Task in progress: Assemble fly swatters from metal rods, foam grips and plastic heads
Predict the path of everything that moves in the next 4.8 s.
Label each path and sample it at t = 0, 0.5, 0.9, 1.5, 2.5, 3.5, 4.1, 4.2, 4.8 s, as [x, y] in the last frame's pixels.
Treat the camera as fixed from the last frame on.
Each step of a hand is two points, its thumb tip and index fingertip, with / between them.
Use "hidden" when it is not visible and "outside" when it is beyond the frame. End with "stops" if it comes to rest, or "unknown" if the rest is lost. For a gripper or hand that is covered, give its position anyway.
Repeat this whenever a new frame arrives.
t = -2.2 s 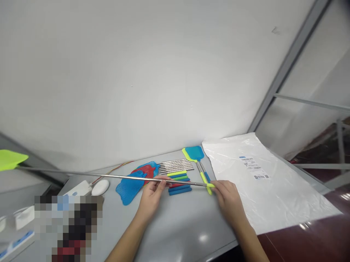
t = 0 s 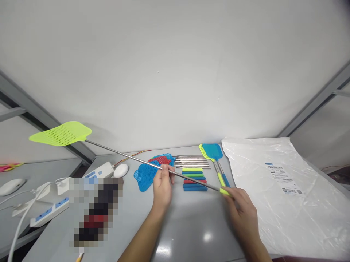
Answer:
lime green telescopic fly swatter: [137, 159] [126, 162] [126, 163] [128, 165] [129, 167] [146, 169] [166, 178] [166, 178] [171, 176]
left hand: [165, 166]/[173, 173] [157, 167]/[162, 181] [160, 167]/[164, 182] [173, 171]/[177, 185] [158, 172]/[169, 183] [167, 170]/[172, 184] [188, 181]/[191, 197] [176, 179]/[188, 189] [141, 166]/[151, 167]
right hand: [227, 196]/[222, 189] [225, 197]/[220, 191] [225, 195]/[221, 190] [224, 193]/[220, 190] [219, 194]/[217, 192] [221, 195]/[219, 194] [218, 196]/[217, 194] stops

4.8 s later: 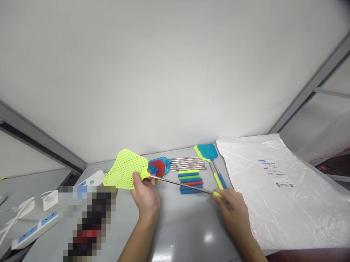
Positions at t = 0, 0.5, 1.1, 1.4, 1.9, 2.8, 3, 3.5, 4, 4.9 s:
lime green telescopic fly swatter: [167, 180] [190, 181] [192, 183] [197, 181] [218, 165] [216, 164] [216, 164] [216, 164] [215, 164] [217, 166]
blue plastic swatter head: [151, 171] [151, 171] [151, 171] [151, 171] [151, 171] [151, 171] [151, 171] [144, 179] [147, 178] [145, 181]
left hand: [136, 173]/[145, 173] [180, 176]/[184, 189] [187, 180]/[189, 189] [186, 180]/[191, 190] [192, 186]/[195, 195] [187, 184]/[189, 192] [168, 172]/[170, 177] [144, 172]/[144, 171] [156, 184]/[145, 166] [148, 190]/[145, 168]
right hand: [215, 197]/[214, 194] [212, 196]/[210, 194] [211, 197]/[209, 194] [217, 206]/[212, 196] [227, 176]/[226, 175] [222, 178]/[223, 173] [221, 179]/[222, 174] [223, 178]/[222, 175] [214, 181]/[215, 175] [198, 194]/[196, 190]

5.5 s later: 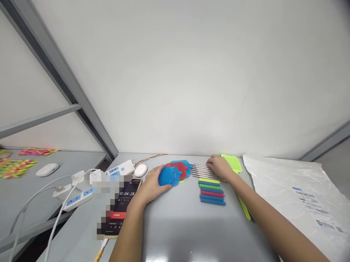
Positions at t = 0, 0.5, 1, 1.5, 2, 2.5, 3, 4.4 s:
blue plastic swatter head: [169, 176] [169, 174] [178, 176] [192, 213] [184, 218] [189, 222] stops
telescopic metal rod: [207, 165] [205, 164] [208, 159] [225, 207] [211, 222] [190, 206] [190, 208] [193, 213]
blue foam grip: [213, 202] [213, 202] [213, 202] [213, 202] [213, 202] [214, 199] [213, 203] [219, 215]
left hand: [169, 185]/[167, 165] [170, 179]/[163, 163] [180, 186]/[179, 162] [185, 228]/[196, 198] [202, 225]/[203, 209] [180, 214]/[182, 213] stops
right hand: [209, 162]/[208, 167] [208, 163]/[208, 167] [215, 161]/[214, 163] [235, 214]/[233, 220] [215, 227]/[213, 225] [215, 212]/[213, 200] [217, 213]/[214, 205] [216, 217]/[215, 216]

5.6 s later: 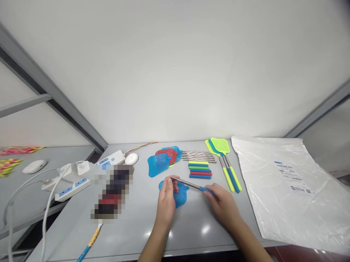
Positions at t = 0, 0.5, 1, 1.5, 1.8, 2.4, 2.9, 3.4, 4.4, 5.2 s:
blue plastic swatter head: [176, 194] [176, 194] [176, 194] [176, 194] [176, 194] [176, 194] [176, 194] [176, 194] [176, 194] [173, 203]
telescopic metal rod: [188, 184] [183, 185] [179, 178] [167, 174] [171, 173] [200, 175] [210, 177] [210, 183] [207, 183] [152, 180]
blue foam grip: [209, 191] [197, 199] [191, 191] [181, 186] [184, 186] [191, 191] [191, 193] [188, 198] [189, 197] [147, 203]
left hand: [169, 179]/[177, 179] [171, 170]/[179, 179] [165, 161]/[175, 173] [153, 160]/[160, 166] [160, 160]/[167, 166] [196, 180]/[201, 193] [179, 175]/[193, 185] [169, 172]/[187, 181] [182, 172]/[195, 184] [150, 192]/[156, 201]
right hand: [207, 191]/[204, 191] [196, 198]/[193, 206] [189, 190]/[187, 197] [187, 194]/[197, 204] [192, 195]/[201, 207] [204, 189]/[202, 181] [216, 162]/[219, 181] [219, 159]/[219, 179] [216, 162]/[214, 180] [177, 221]/[177, 195]

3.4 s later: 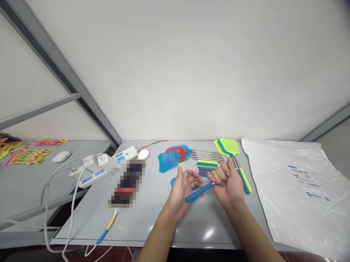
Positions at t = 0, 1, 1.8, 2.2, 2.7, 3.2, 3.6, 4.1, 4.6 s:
blue plastic swatter head: [175, 183] [175, 183] [183, 197] [190, 189] [227, 166] [233, 168] [236, 168] [235, 169] [233, 168]
telescopic metal rod: [220, 180] [218, 180] [163, 174] [168, 173] [195, 186] [205, 188] [206, 190] stops
blue foam grip: [198, 193] [200, 192] [159, 195] [163, 192] [184, 200] [191, 203] stops
left hand: [181, 167]/[198, 177] [193, 168]/[205, 180] [161, 185]/[167, 194] [169, 186]/[172, 187] [190, 197]/[194, 196] [198, 201]/[201, 201] [199, 202]/[202, 202] [199, 203]/[203, 199] [199, 203]/[203, 202]
right hand: [230, 157]/[229, 177] [227, 160]/[224, 178] [185, 215]/[186, 191] [191, 200]/[194, 188] [229, 176]/[229, 181] stops

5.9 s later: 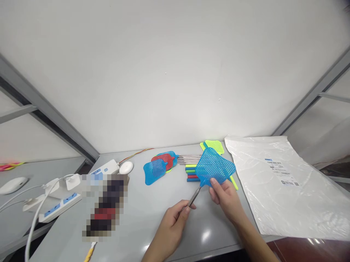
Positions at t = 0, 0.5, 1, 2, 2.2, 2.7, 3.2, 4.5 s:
blue plastic swatter head: [215, 167] [204, 153] [207, 148] [124, 172] [125, 171] [127, 169] [146, 166] [120, 167]
telescopic metal rod: [194, 197] [197, 191] [211, 183] [158, 200] [160, 197] [164, 196] [174, 193] [166, 190]
blue foam grip: [182, 215] [197, 217] [215, 220] [183, 219] [187, 216] [191, 214] [191, 207] [197, 202]
left hand: [190, 208]/[195, 209] [193, 201]/[201, 206] [186, 198]/[195, 194] [136, 180]/[143, 180] [138, 180]/[146, 178] [133, 178]/[138, 172] [167, 184]/[175, 185] [153, 183]/[160, 182]
right hand: [212, 180]/[216, 194] [200, 189]/[195, 188] [210, 177]/[205, 186] [176, 212]/[184, 227] [179, 210]/[185, 223] [185, 208]/[188, 223] [184, 201]/[186, 215] [186, 200]/[190, 209]

